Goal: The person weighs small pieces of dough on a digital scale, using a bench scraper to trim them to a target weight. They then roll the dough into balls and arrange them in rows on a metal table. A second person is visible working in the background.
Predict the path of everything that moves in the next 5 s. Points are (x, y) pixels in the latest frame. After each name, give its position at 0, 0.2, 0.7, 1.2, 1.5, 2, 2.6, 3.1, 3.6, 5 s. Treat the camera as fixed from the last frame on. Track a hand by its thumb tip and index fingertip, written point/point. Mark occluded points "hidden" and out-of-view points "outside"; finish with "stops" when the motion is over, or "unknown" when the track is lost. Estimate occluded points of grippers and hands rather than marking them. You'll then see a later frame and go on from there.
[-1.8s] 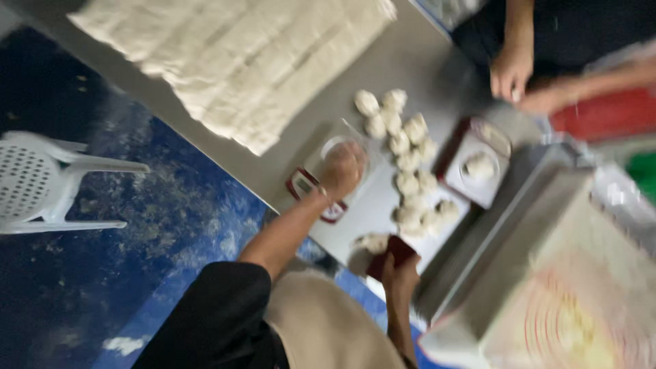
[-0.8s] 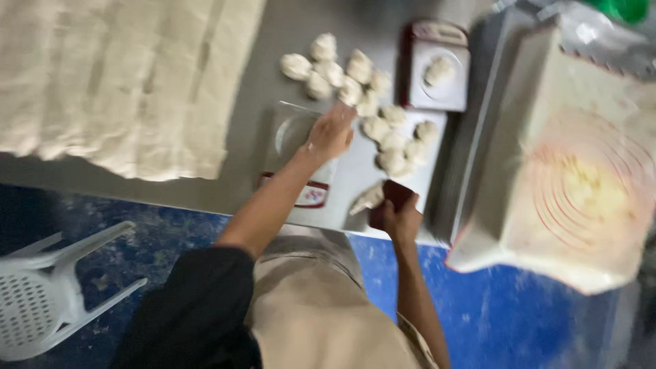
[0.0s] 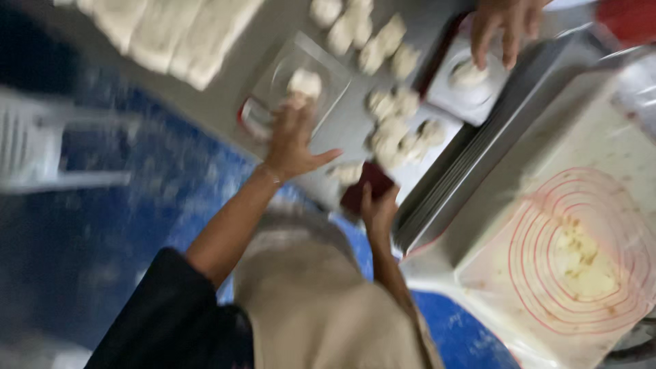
dark red bench scraper: (367, 188) (367, 189) (366, 188) (351, 194) (358, 188) (309, 172) (314, 188) (345, 191) stops
elongated dough scrap: (346, 172) (348, 175) (351, 175) (344, 177) (337, 168) (338, 167) (337, 170) (332, 171) stops
left hand: (332, 152)/(310, 106) (333, 188)/(334, 174) (336, 182)/(344, 177) (320, 180)/(323, 177) (308, 176)/(320, 169) (306, 172)/(308, 170) (298, 126)/(300, 94) (313, 180)/(314, 180) (283, 185)/(280, 157) (300, 204)/(292, 197)
right hand: (366, 190)/(388, 185) (367, 188)/(388, 182) (365, 185)/(387, 182) (349, 193)/(372, 192) (352, 185)/(377, 186) (307, 180)/(319, 170) (311, 184)/(330, 172) (342, 191)/(360, 185) (343, 184)/(361, 179) (345, 182)/(364, 178)

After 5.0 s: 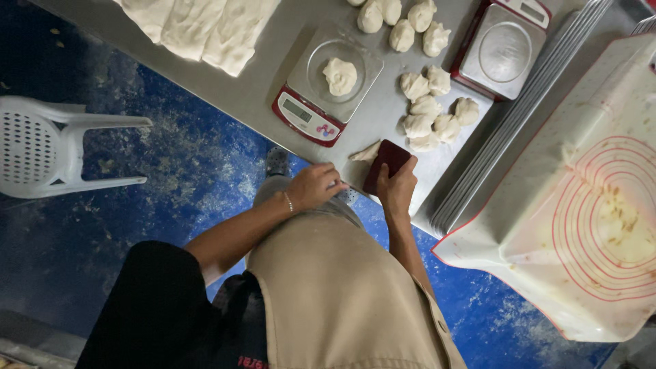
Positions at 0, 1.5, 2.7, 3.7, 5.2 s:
dark red bench scraper: (386, 167) (359, 207) (338, 144) (426, 212) (383, 154)
elongated dough scrap: (366, 153) (380, 148) (383, 147) (383, 147) (393, 134)
small dough ball: (402, 36) (402, 36) (402, 36) (352, 59) (345, 65)
left hand: (344, 188)/(334, 181) (374, 151)/(377, 147) unknown
right hand: (385, 163)/(404, 158) (359, 206)/(377, 192) (337, 141)/(361, 132) (420, 211)/(437, 202) (378, 149)/(397, 144)

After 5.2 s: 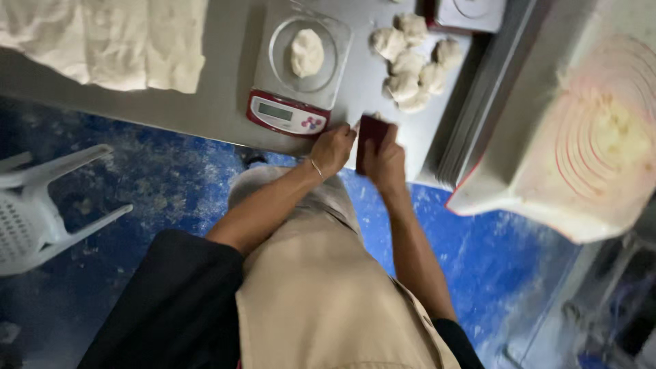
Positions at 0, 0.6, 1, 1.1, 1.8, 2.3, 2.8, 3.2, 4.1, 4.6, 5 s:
dark red bench scraper: (373, 144) (368, 165) (399, 155) (394, 150) (363, 163) (362, 170) (373, 151) (397, 202) (376, 143) (352, 156) (350, 166)
elongated dough scrap: (376, 117) (377, 136) (372, 132) (369, 134) (366, 133) (366, 133) (366, 133) (366, 133) (351, 141) (371, 135) (371, 135)
small dough ball: (306, 52) (306, 52) (306, 52) (306, 52) (302, 51) outside outside stops
small dough ball: outside outside outside outside outside outside outside outside (308, 62) stops
left hand: (350, 136)/(348, 136) (335, 99)/(329, 68) (368, 140)/(367, 133) (361, 147)/(360, 143) (341, 101)/(329, 63) outside outside outside (342, 152)/(345, 146) (324, 132)/(314, 115) (307, 53)/(308, 40)
right hand: (367, 140)/(385, 130) (364, 163)/(380, 143) (395, 155)/(415, 140) (391, 150)/(408, 137) (360, 162)/(378, 147) (363, 162)/(385, 155) (375, 148)/(398, 149) (397, 200)/(420, 202) (374, 144)/(387, 128) (349, 154)/(367, 139) (348, 162)/(368, 155)

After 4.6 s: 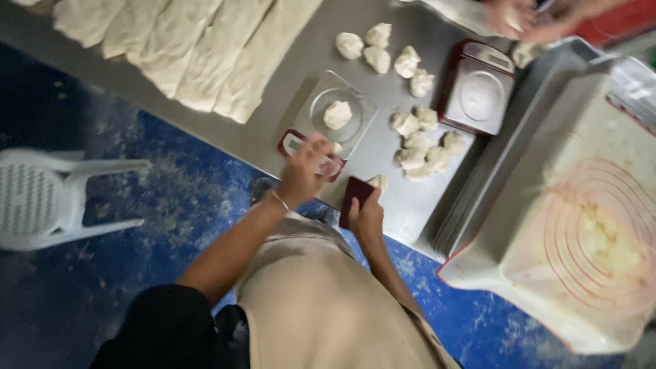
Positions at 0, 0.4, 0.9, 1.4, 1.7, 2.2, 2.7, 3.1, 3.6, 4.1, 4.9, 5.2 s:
dark red bench scraper: (357, 201) (354, 211) (371, 225) (382, 198) (383, 200) (400, 223) (379, 206) (378, 202) (374, 204) (380, 204) (365, 223) (402, 242)
small dough ball: (337, 115) (337, 115) (337, 115) (337, 115) (337, 115) (337, 115) (337, 115) (337, 115) (339, 113) (191, 50) hidden hidden
left hand: (337, 163)/(332, 148) (338, 104)/(341, 96) (361, 189)/(362, 186) (309, 215)/(307, 215) (265, 204)/(261, 205) (339, 114)/(339, 111) (356, 199)/(356, 196) (327, 219)/(320, 217) (343, 135)/(346, 108) (185, 46)/(180, 22) (321, 182)/(323, 177) (391, 131)/(398, 122)
right hand: (355, 199)/(373, 189) (352, 206)/(371, 205) (369, 219)/(386, 215) (380, 193)/(396, 184) (381, 196)/(398, 188) (399, 217)/(416, 215) (379, 201)/(396, 195) (375, 199)/(393, 191) (373, 200)/(392, 195) (376, 199)/(401, 192) (366, 220)/(384, 216) (403, 239)/(418, 242)

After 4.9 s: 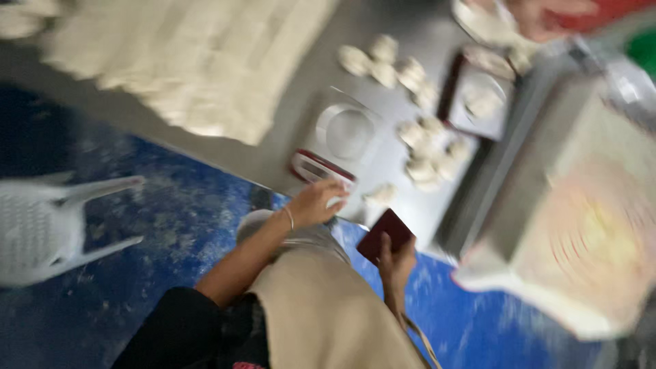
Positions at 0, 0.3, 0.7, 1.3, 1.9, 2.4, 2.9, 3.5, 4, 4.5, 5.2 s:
dark red bench scraper: (384, 237) (421, 253) (439, 256) (390, 214) (376, 202) (403, 213) (404, 210) (395, 199) (362, 220) (400, 250) (343, 197)
elongated dough scrap: (380, 194) (380, 194) (380, 194) (382, 190) (383, 187) (383, 186) (375, 206) (382, 195) stops
small dough ball: (412, 134) (417, 138) (386, 139) (356, 152) (356, 152) (356, 152) (356, 152) (356, 152) (356, 152) (356, 152) outside
left hand: (340, 203)/(342, 196) (402, 144)/(409, 135) (390, 153)/(393, 138) (367, 208)/(368, 203) (358, 184)/(351, 162) (385, 202)/(383, 191) (360, 223)/(356, 221) (342, 164)/(337, 159) (334, 171)/(330, 166) (385, 202)/(389, 180) outside
right hand: (385, 234)/(402, 229) (422, 250)/(435, 251) (440, 255)/(453, 250) (389, 214)/(403, 204) (374, 199)/(392, 189) (400, 212)/(415, 207) (401, 208)/(415, 199) (392, 200)/(407, 189) (358, 212)/(364, 198) (396, 248)/(407, 233) (337, 191)/(355, 176)

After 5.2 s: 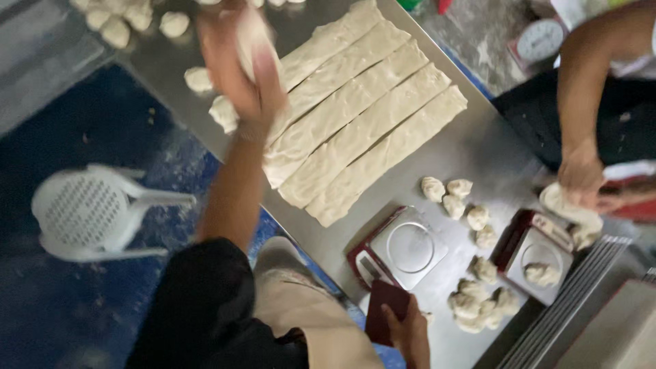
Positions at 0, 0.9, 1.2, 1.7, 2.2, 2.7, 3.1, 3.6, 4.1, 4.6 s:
dark red bench scraper: (387, 312) outside outside (421, 336) (401, 336) (425, 349) (427, 338) (436, 348) (404, 252) outside
elongated dough scrap: (426, 318) (426, 318) (426, 318) (401, 312) (422, 318) (428, 316) (408, 317) (408, 317) (408, 317) (426, 317)
small dough ball: (485, 270) (487, 276) (439, 255) (424, 253) stops
left hand: (302, 61)/(285, 33) (483, 284)/(506, 282) (450, 281)/(462, 266) (399, 319)/(402, 312) (418, 303)/(417, 284) (411, 323)/(417, 316) (365, 339)/(363, 338) (406, 260)/(418, 246) (389, 247)/(395, 241) (430, 335)/(429, 328)
right hand: (385, 304)/(405, 295) outside outside (420, 335)/(436, 323) (400, 331)/(421, 326) (424, 345)/(442, 347) (425, 337)/(445, 333) (435, 344)/(453, 343) (407, 259)/(416, 248) outside/(437, 367)

